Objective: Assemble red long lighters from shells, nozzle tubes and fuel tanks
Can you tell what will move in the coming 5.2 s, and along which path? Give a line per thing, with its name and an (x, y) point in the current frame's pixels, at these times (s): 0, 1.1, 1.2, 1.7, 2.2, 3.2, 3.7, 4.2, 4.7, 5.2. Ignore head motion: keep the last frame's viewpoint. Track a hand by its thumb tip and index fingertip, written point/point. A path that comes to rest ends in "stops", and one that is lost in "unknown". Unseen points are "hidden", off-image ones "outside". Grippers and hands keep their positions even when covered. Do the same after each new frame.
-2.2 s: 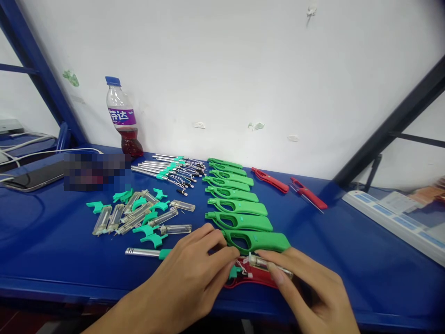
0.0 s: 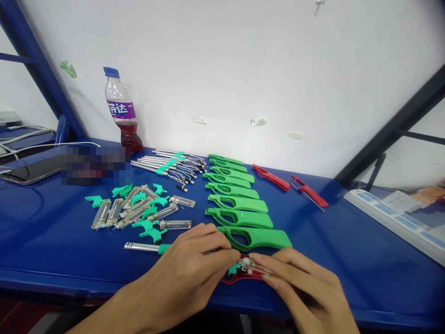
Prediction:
clear fuel tank: (259, 267) (258, 264) (258, 264) (258, 264) (257, 263) (255, 263) (254, 262) (255, 260) (253, 261) (251, 261)
left hand: (230, 255)/(242, 264) (230, 255)/(239, 262) (229, 254)/(241, 261) (231, 256)/(241, 263) (230, 253)/(241, 262) (229, 250)/(239, 257) (231, 252)/(238, 261) stops
right hand: (266, 273)/(248, 259) (270, 274)/(252, 263) (270, 273)/(251, 262) (266, 270)/(248, 261) (268, 271)/(249, 259) (271, 271)/(252, 265) (270, 269)/(251, 266) (273, 268)/(252, 263) (275, 271)/(250, 268) (275, 274)/(248, 266)

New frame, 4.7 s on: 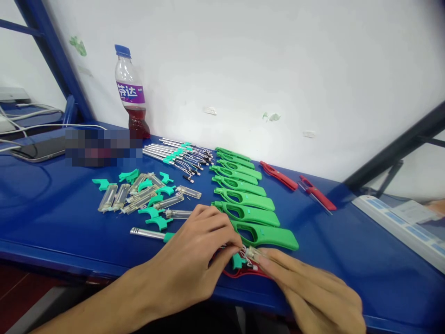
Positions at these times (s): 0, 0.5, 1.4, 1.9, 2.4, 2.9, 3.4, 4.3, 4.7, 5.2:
clear fuel tank: (259, 257) (257, 257) (269, 260) (266, 264) (271, 264) (273, 264) (272, 264) (272, 257) stops
left hand: (235, 241)/(242, 254) (236, 241)/(244, 255) (239, 242)/(244, 251) (237, 243)/(246, 255) (250, 256)/(249, 258) (242, 246)/(247, 256) (242, 247)/(245, 256) (228, 250)/(233, 243) (227, 251)/(231, 253) (223, 241)/(229, 252)
right hand: (282, 269)/(257, 263) (281, 272)/(255, 262) (275, 267)/(263, 257) (273, 266)/(259, 259) (272, 266)/(263, 257) (272, 265)/(262, 257) (271, 266)/(259, 258) (274, 254)/(268, 254) stops

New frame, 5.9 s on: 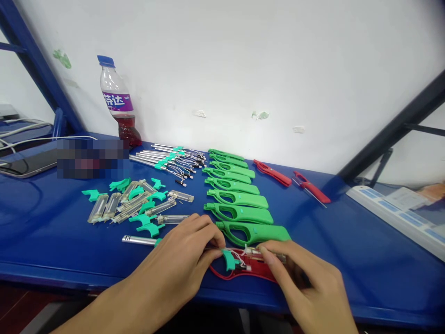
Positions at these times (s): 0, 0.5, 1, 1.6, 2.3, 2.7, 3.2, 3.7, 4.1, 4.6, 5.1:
red lighter body with nozzle tube and green trigger: (237, 265) (237, 265) (236, 265) (236, 265) (236, 267) (236, 266) (234, 267) (226, 267) stops
clear fuel tank: (264, 254) (263, 254) (263, 255) (263, 255) (264, 255) (266, 260) (263, 260) (256, 262) (255, 261) stops
left hand: (215, 245)/(220, 253) (216, 244)/(221, 256) (214, 242)/(216, 259) (215, 243)/(221, 259) (210, 248)/(217, 260) (211, 243)/(223, 251) (203, 247)/(217, 262) (187, 247)/(203, 263) (218, 267)/(225, 259) (217, 264)/(221, 262) (218, 267)/(223, 272)
right hand: (265, 252)/(260, 252) (266, 253)/(261, 254) (265, 253)/(261, 255) (265, 253)/(260, 255) (267, 251)/(262, 253) (271, 258)/(266, 262) (263, 254)/(260, 258) (256, 261)/(249, 260) (256, 262)/(247, 258) (255, 265)/(245, 260) (254, 267)/(242, 260)

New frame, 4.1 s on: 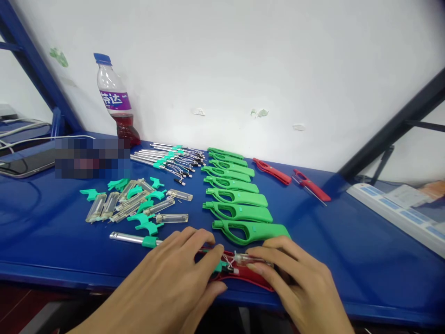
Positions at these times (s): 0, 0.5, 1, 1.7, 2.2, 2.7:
left hand: (216, 265)/(223, 257) (215, 263)/(220, 261) (217, 266)/(222, 271) (197, 278)/(227, 266) (193, 276)/(226, 265) (203, 268)/(231, 259)
right hand: (255, 261)/(245, 257) (253, 263)/(243, 259) (253, 265)/(240, 259) (250, 265)/(247, 264) (269, 261)/(255, 257) (304, 204)/(299, 196)

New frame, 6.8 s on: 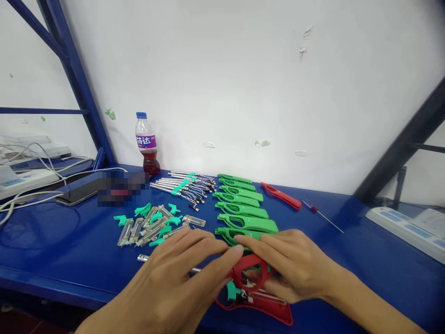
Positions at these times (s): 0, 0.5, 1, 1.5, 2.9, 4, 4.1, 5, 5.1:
red lighter body with nozzle tube and green trigger: (241, 296) (241, 296) (239, 293) (234, 292) stops
red lighter cover half-shell: (256, 272) (251, 251) (248, 256) (257, 295) (252, 292) stops
left hand: (235, 268)/(250, 231) (198, 240)/(216, 239) (211, 259)/(225, 246) (216, 283)/(225, 285) (206, 284)/(214, 286) (215, 302)/(232, 286) (215, 297)/(231, 286) stops
right hand: (259, 268)/(237, 240) (266, 263)/(249, 233) (256, 266)/(241, 237) (302, 245)/(271, 231) (286, 240)/(274, 244) (285, 240)/(278, 250) (285, 240)/(279, 251) (276, 241)/(277, 254) (277, 243)/(280, 259)

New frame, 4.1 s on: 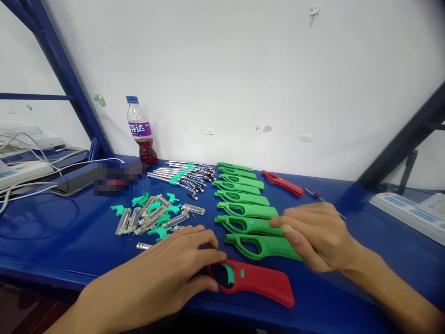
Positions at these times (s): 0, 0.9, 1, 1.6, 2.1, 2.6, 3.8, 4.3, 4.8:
red lighter body with nozzle tube and green trigger: (230, 276) (232, 278) (233, 278) (233, 278) (233, 278) (238, 280) (231, 241) (231, 241) (235, 241)
red lighter cover half-shell: (251, 278) (252, 278) (253, 279) (249, 278) (253, 280) (256, 272) (243, 239) (241, 236) (250, 235)
left hand: (215, 283)/(231, 272) (215, 281)/(232, 273) (216, 282)/(231, 273) (213, 278)/(225, 282) (213, 277)/(227, 282) (219, 294)/(224, 277) (201, 224)/(208, 224) (195, 243)/(210, 232) (196, 226)/(206, 220)
right hand: (288, 228)/(280, 239) (278, 229)/(278, 241) (279, 230)/(281, 247) (258, 272)/(275, 292) (277, 260)/(286, 285) (276, 256)/(275, 274) (258, 248)/(255, 242) (258, 245)/(253, 233) (259, 239)/(257, 242)

